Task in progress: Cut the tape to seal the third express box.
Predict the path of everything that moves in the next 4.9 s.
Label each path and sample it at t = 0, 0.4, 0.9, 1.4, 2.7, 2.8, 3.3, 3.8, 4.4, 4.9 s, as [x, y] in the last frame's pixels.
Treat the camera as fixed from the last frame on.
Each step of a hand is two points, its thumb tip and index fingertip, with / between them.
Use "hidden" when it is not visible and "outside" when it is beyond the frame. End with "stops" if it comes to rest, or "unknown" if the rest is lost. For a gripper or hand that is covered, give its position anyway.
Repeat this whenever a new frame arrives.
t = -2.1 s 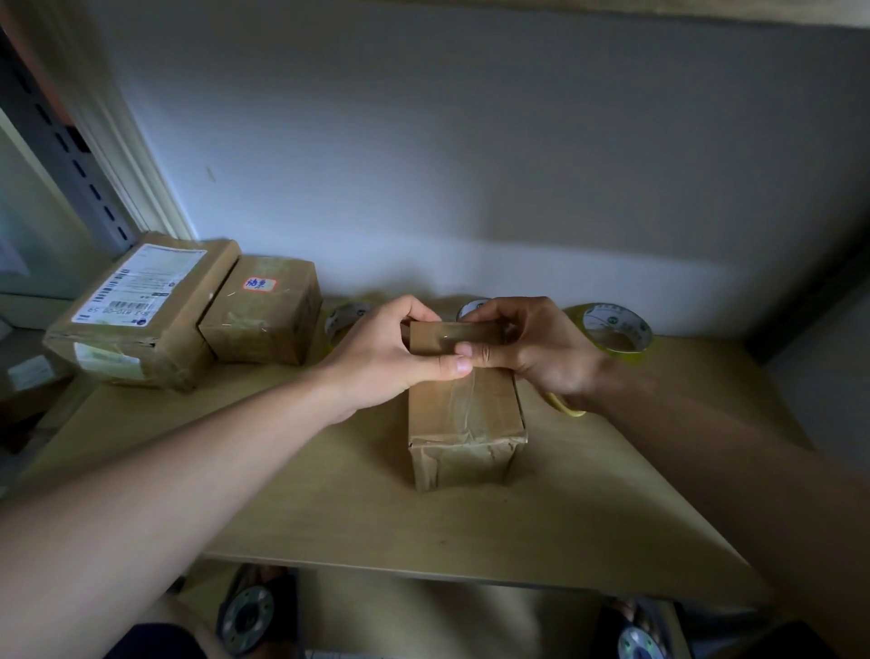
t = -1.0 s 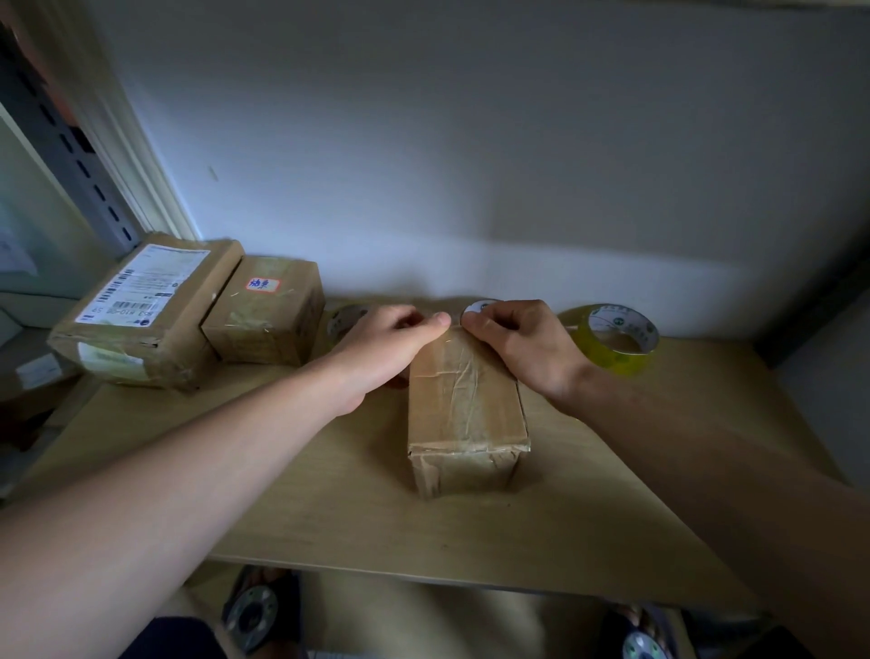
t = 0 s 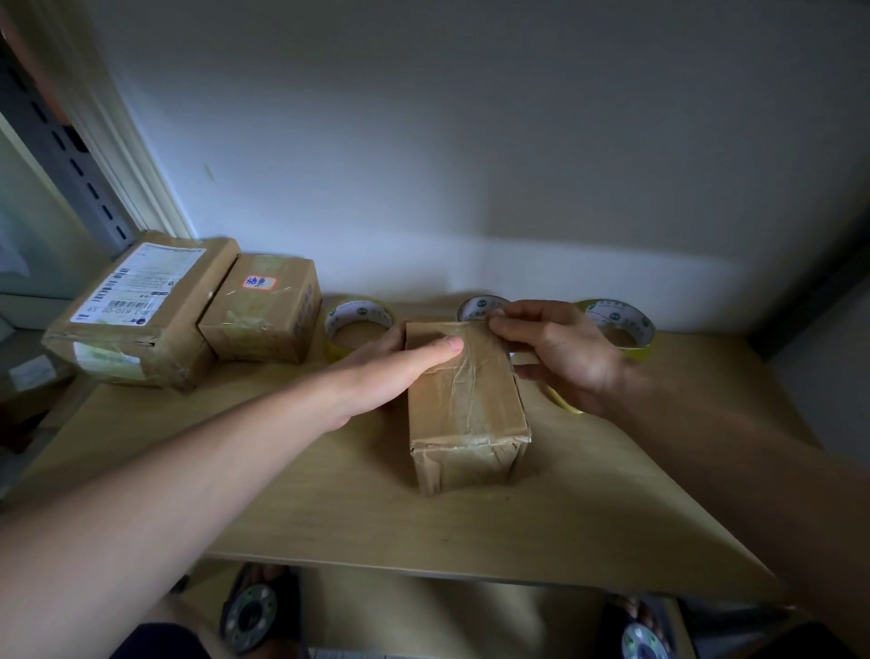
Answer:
taped cardboard box with small white label scrap: [465, 406] [470, 405] [473, 387] [474, 390] [469, 391] [468, 391] [470, 392] [467, 394] [466, 394] [473, 398]
left hand: [465, 337]/[450, 336] [464, 330]/[460, 308] [478, 382]/[464, 263] [465, 424]/[465, 275] [458, 428]/[456, 301] [456, 427]/[454, 304] [454, 431]/[453, 307] [455, 434]/[454, 308] stops
right hand: [490, 323]/[484, 324] [487, 317]/[491, 339] [488, 335]/[475, 283] [468, 345]/[465, 320] [446, 341]/[459, 325] [447, 329]/[460, 326] [457, 298]/[459, 318] [448, 367]/[452, 323] [450, 377]/[454, 325] [462, 308]/[463, 326]

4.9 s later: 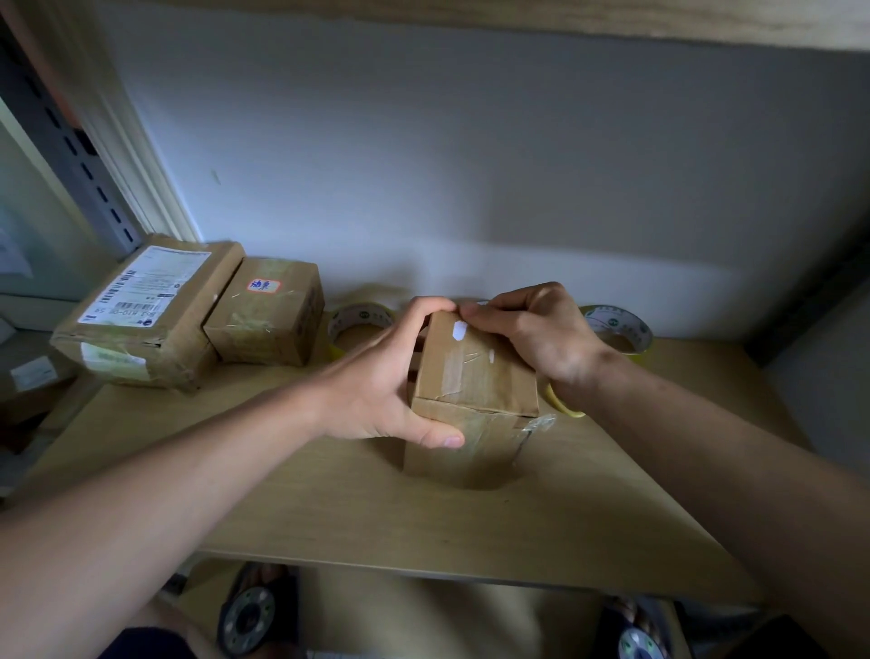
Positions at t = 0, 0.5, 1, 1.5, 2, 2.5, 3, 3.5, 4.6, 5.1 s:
taped cardboard box with small white label scrap: [472, 399] [473, 377] [466, 383] [447, 403] [452, 404] [451, 405] [453, 407] [445, 412] [452, 374] [452, 380]
left hand: [453, 440]/[457, 316] [454, 450]/[459, 301] [468, 429]/[445, 277] [449, 461]/[440, 306] [455, 427]/[444, 318] [458, 368]/[434, 333] [437, 322]/[428, 332] [426, 325]/[424, 341] [436, 365]/[434, 285] [441, 333]/[431, 299]
right hand: [462, 311]/[463, 329] [462, 308]/[458, 313] [465, 317]/[450, 323] [434, 448]/[433, 321] [447, 423]/[450, 320] [445, 372]/[448, 336] [442, 332]/[442, 329] [445, 327]/[448, 335] [450, 396]/[453, 292] [447, 393]/[451, 301]

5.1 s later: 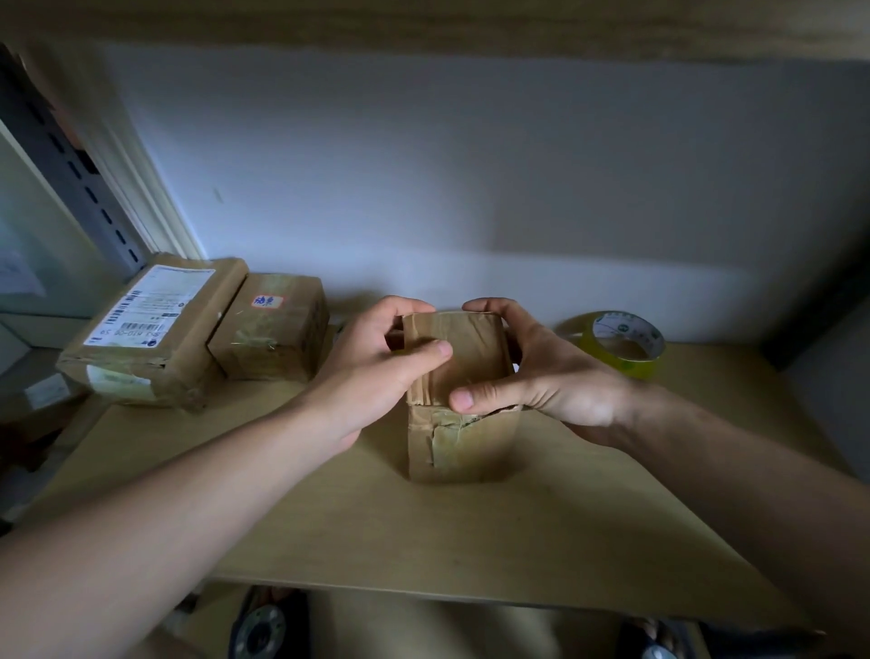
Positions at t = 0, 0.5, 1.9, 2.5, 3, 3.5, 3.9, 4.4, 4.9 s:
taped cardboard box with small white label scrap: [461, 395] [458, 401] [481, 375] [482, 388] [454, 379] [439, 345] [442, 345] [427, 331] [413, 352]
left hand: [449, 348]/[438, 312] [432, 327]/[437, 320] [448, 453]/[439, 311] [456, 501]/[444, 292] [404, 368]/[422, 327] [367, 312]/[391, 321] [355, 300]/[398, 338] [406, 330]/[376, 306] [366, 288]/[394, 339]
right hand: [456, 411]/[458, 314] [425, 407]/[454, 332] [540, 263]/[500, 310] [491, 317]/[481, 326] [505, 341]/[497, 324] [495, 324]/[487, 303] [460, 365]/[485, 327] [465, 324]/[483, 337] [426, 434]/[445, 271]

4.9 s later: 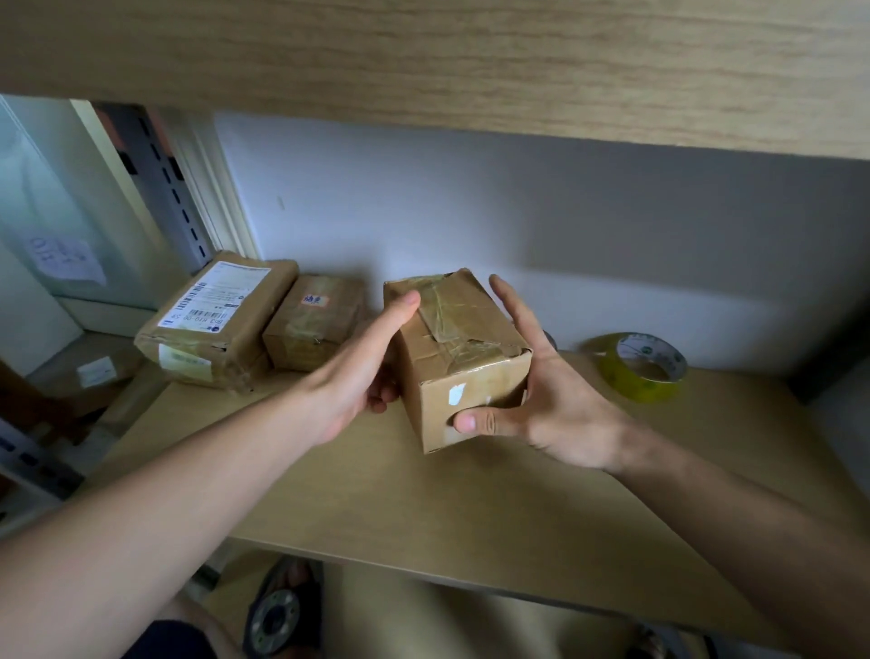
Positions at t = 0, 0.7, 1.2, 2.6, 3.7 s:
taped cardboard box with small white label scrap: [455, 356] [434, 343] [363, 323] [372, 301] [380, 334]
left hand: [421, 296]/[436, 344] [427, 413]/[402, 292] [368, 398]/[339, 276] [361, 347]/[345, 265] [370, 372]/[363, 311]
right hand: [464, 430]/[489, 286] [437, 404]/[470, 304] [378, 400]/[438, 297] [454, 373]/[471, 314] [398, 373]/[401, 305]

